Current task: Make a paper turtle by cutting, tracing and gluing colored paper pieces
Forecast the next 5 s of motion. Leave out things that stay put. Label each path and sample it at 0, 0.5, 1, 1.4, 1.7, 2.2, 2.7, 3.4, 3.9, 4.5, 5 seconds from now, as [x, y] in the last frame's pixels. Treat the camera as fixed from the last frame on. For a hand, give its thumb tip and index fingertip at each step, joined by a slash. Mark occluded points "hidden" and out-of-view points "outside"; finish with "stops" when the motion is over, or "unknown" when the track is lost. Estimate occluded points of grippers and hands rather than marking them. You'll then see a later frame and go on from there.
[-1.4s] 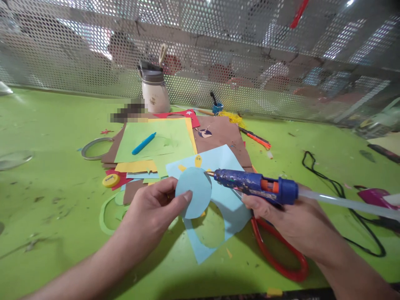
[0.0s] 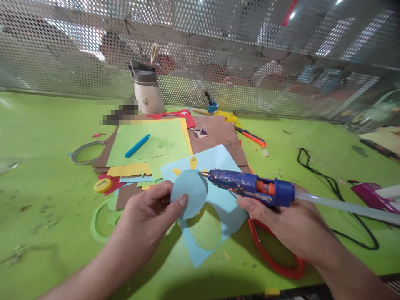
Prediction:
blue hot glue gun: [250, 186] [253, 185] [257, 184] [258, 184] [256, 184] [255, 188] [257, 186] [251, 197] [252, 190] [231, 205] [229, 211]
blue paper turtle with yellow limbs: [189, 194] [187, 192] [189, 193] [188, 192] [184, 188] [179, 184] [181, 185] [178, 182] [185, 189] [194, 204] [195, 200]
left hand: [190, 198]/[190, 206] [188, 196]/[189, 200] [190, 199]/[192, 205] [191, 199]/[190, 202] [187, 194]/[187, 196] [181, 187]/[182, 184] [184, 187]/[186, 183] [180, 179]/[187, 186] [185, 192]/[193, 187] [198, 203]/[197, 211] [194, 204]/[192, 210]
right hand: [239, 199]/[234, 198] [241, 199]/[235, 200] [241, 201]/[236, 202] [239, 200]/[233, 197] [240, 201]/[238, 201] [239, 207]/[236, 204] [240, 201]/[237, 201] [237, 215]/[242, 214] [240, 203]/[243, 210] [225, 212]/[230, 210] [224, 221]/[235, 226]

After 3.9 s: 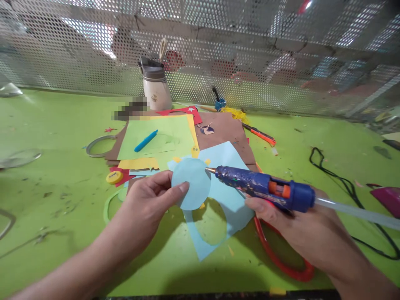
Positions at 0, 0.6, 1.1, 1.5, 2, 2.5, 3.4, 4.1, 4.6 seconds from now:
blue hot glue gun: [262, 185] [246, 189] [241, 198] [246, 188] [251, 183] [262, 171] [235, 162] stops
blue paper turtle with yellow limbs: [191, 183] [201, 198] [201, 194] [200, 196] [197, 192] [180, 175] [54, 121] outside outside
light green paper ring: [119, 206] [119, 206] [119, 206] [119, 206] [119, 206] [119, 206] [119, 206] [110, 219] [109, 221]
left hand: [192, 186]/[199, 182] [205, 197]/[203, 205] [201, 198]/[198, 204] [205, 197]/[198, 206] [204, 196]/[199, 202] [183, 177]/[184, 176] [66, 123]/[56, 123] outside outside
right hand: [247, 199]/[250, 207] [232, 207]/[236, 206] [230, 216]/[241, 222] [234, 206]/[232, 203] [239, 199]/[232, 196] [254, 186]/[251, 185] [238, 158]/[228, 156] [126, 233]/[134, 245] [128, 239]/[132, 257]

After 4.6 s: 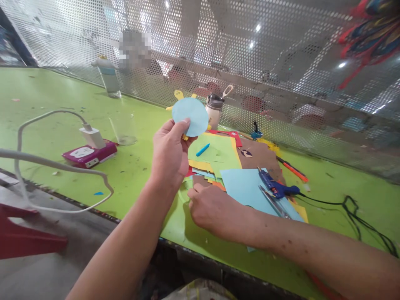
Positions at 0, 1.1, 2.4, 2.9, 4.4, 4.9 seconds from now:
blue paper turtle with yellow limbs: [190, 117] [188, 117] [245, 159] [243, 159] [255, 173] [257, 172]
light green paper ring: [189, 193] [195, 185] [249, 176] [247, 174] [257, 174] [259, 173]
left hand: [192, 121]/[191, 121] [192, 120]/[191, 119] [246, 162]/[246, 158] [244, 161]/[243, 154] [260, 176]/[253, 176] [260, 176]/[256, 176]
right hand: [202, 209]/[205, 222] [199, 182]/[198, 188] [252, 192]/[246, 196] [266, 175]/[260, 172] [271, 163]/[269, 169] [272, 163]/[272, 170]

